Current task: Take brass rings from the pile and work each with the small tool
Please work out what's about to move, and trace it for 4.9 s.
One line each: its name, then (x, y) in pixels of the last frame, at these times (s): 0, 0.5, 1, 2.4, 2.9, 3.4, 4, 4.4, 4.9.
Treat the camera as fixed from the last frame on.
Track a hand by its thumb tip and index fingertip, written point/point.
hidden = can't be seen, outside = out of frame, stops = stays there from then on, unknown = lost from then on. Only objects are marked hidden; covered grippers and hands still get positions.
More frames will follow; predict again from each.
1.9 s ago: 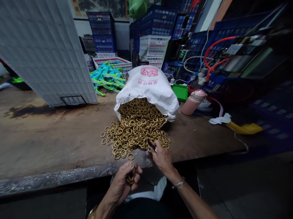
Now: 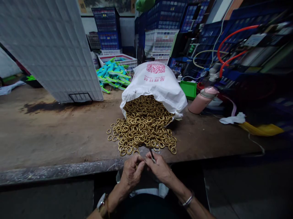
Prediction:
small black-bladed knife: (152, 156) (153, 152) (146, 161) (148, 148) (149, 153) (153, 153) (146, 159) (157, 143) (154, 143)
bunch of brass rings: hidden hidden hidden (127, 164) (132, 163) (132, 164) (133, 169) (135, 179) (135, 174)
brass ring: hidden hidden hidden (139, 154) (140, 156) (143, 157) (143, 163) hidden hidden
left hand: (144, 162)/(145, 167) (144, 160)/(144, 166) (142, 158)/(140, 163) (135, 158)/(136, 154) (140, 159)/(142, 163) (142, 158)/(141, 164) (144, 165)/(142, 170) (140, 161)/(144, 168) (139, 160)/(140, 163)
right hand: (145, 157)/(147, 162) (146, 155)/(147, 164) (152, 168)/(144, 163) (140, 154)/(142, 153) (141, 153)/(143, 160) (146, 154)/(146, 161) (156, 165)/(149, 160) (159, 147)/(157, 142) (158, 146)/(155, 143)

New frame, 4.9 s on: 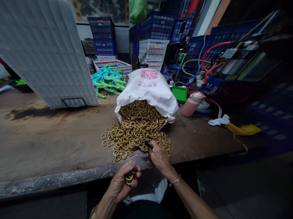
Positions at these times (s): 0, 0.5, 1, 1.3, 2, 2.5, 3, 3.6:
small black-bladed knife: (149, 146) (142, 156) (146, 152) (146, 154) (139, 160) (138, 162) (138, 164) (200, 155)
bunch of brass rings: (130, 179) (128, 170) (128, 163) (127, 164) (127, 166) (126, 165) (127, 173) (129, 182)
brass ring: hidden hidden (138, 158) (137, 158) hidden hidden hidden (134, 169)
left hand: (134, 164)/(135, 168) (138, 156)/(139, 160) (138, 158)/(138, 163) (136, 158)/(136, 163) (136, 158)/(134, 165) (135, 158)/(133, 165) (134, 163)/(133, 169) (133, 168)/(134, 174)
right hand: (153, 149)/(150, 146) (144, 157)/(141, 157) (139, 154)/(141, 160) (140, 154)/(140, 159) (146, 166)/(139, 161) (146, 168)/(139, 163) (148, 165)/(142, 160) (178, 153)/(177, 156)

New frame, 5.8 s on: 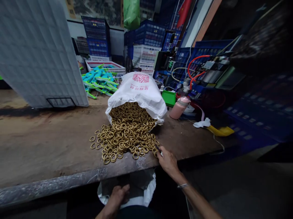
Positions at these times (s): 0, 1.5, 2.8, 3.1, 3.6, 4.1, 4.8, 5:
small black-bladed knife: (159, 150) (147, 158) (142, 159) (138, 156) (138, 151) (139, 155) (138, 162) (134, 165)
brass ring: hidden (140, 164) (140, 174) (131, 173) hidden hidden hidden hidden
brass ring: hidden hidden hidden hidden (135, 159) (132, 159) (131, 162) (130, 163)
left hand: (132, 181)/(132, 186) (141, 164)/(141, 169) (138, 173)/(138, 180) (130, 167)/(131, 170) (130, 158)/(130, 160) (132, 159)/(132, 165) (130, 161)/(129, 166) (130, 161)/(129, 166)
right hand: (158, 152)/(157, 153) (140, 160)/(142, 164) (146, 164)/(142, 160) (141, 158)/(139, 150) (142, 154)/(139, 151) (134, 156)/(135, 163) (137, 163)/(134, 165) (139, 170)/(132, 167)

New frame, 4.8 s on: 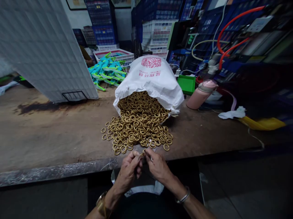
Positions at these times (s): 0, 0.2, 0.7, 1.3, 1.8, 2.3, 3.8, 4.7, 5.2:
small black-bladed knife: (149, 156) (145, 158) (148, 151) (146, 152) (147, 153) (149, 153) (130, 150) (141, 146) (148, 143)
bunch of brass rings: hidden hidden hidden (131, 168) hidden hidden (122, 173) hidden hidden
left hand: (140, 155)/(139, 160) (140, 155)/(139, 160) (136, 158)/(137, 163) (134, 155)/(135, 159) (139, 158)/(139, 165) (137, 159)/(137, 164) (124, 160)/(127, 163) unknown
right hand: (147, 157)/(144, 159) (150, 164)/(143, 160) (150, 154)/(147, 151) (149, 155)/(146, 152) (141, 154)/(142, 160) (143, 154)/(142, 161) (136, 151)/(132, 149) (138, 148)/(140, 151) (141, 144)/(143, 151)

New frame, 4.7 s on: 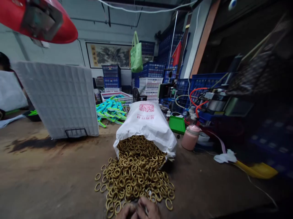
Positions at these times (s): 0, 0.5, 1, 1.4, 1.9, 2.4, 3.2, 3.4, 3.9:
small black-bladed knife: (140, 201) (147, 197) (142, 209) (147, 204) (138, 192) (146, 200) (147, 205) (147, 204) (145, 204)
brass ring: hidden (138, 207) (138, 207) outside hidden hidden hidden hidden hidden
brass ring: hidden hidden hidden hidden hidden (136, 204) (137, 208) (136, 211) (135, 211)
right hand: (136, 204)/(139, 211) (140, 198)/(142, 210) outside/(140, 214) (153, 213)/(147, 206) (145, 196)/(140, 193) (140, 197)/(142, 210) (139, 202)/(141, 210) (138, 204)/(141, 214) (137, 204)/(139, 214)

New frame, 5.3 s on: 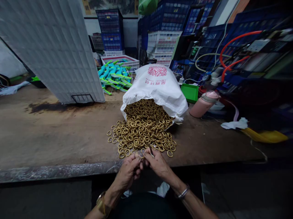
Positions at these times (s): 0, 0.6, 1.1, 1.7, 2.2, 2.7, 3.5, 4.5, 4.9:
small black-bladed knife: (152, 152) (148, 155) (173, 152) (164, 156) (153, 161) (150, 165) (145, 171) (143, 151) (145, 162)
brass ring: hidden hidden hidden (159, 159) (146, 171) (143, 170) (141, 167) (130, 175) hidden
left hand: (141, 157)/(141, 162) (143, 163)/(142, 169) (136, 178)/(137, 177) (144, 176)/(144, 177) (142, 172)/(146, 170) (144, 170)/(143, 175) (143, 169)/(141, 171) (133, 162)/(134, 169) (140, 161)/(139, 167)
right hand: (145, 152)/(146, 159) (155, 162)/(150, 157) (171, 153)/(173, 152) (161, 157)/(161, 158) (146, 167)/(147, 170) (144, 166)/(146, 172) (153, 177)/(146, 172) (148, 155)/(146, 151) (145, 163)/(144, 163)

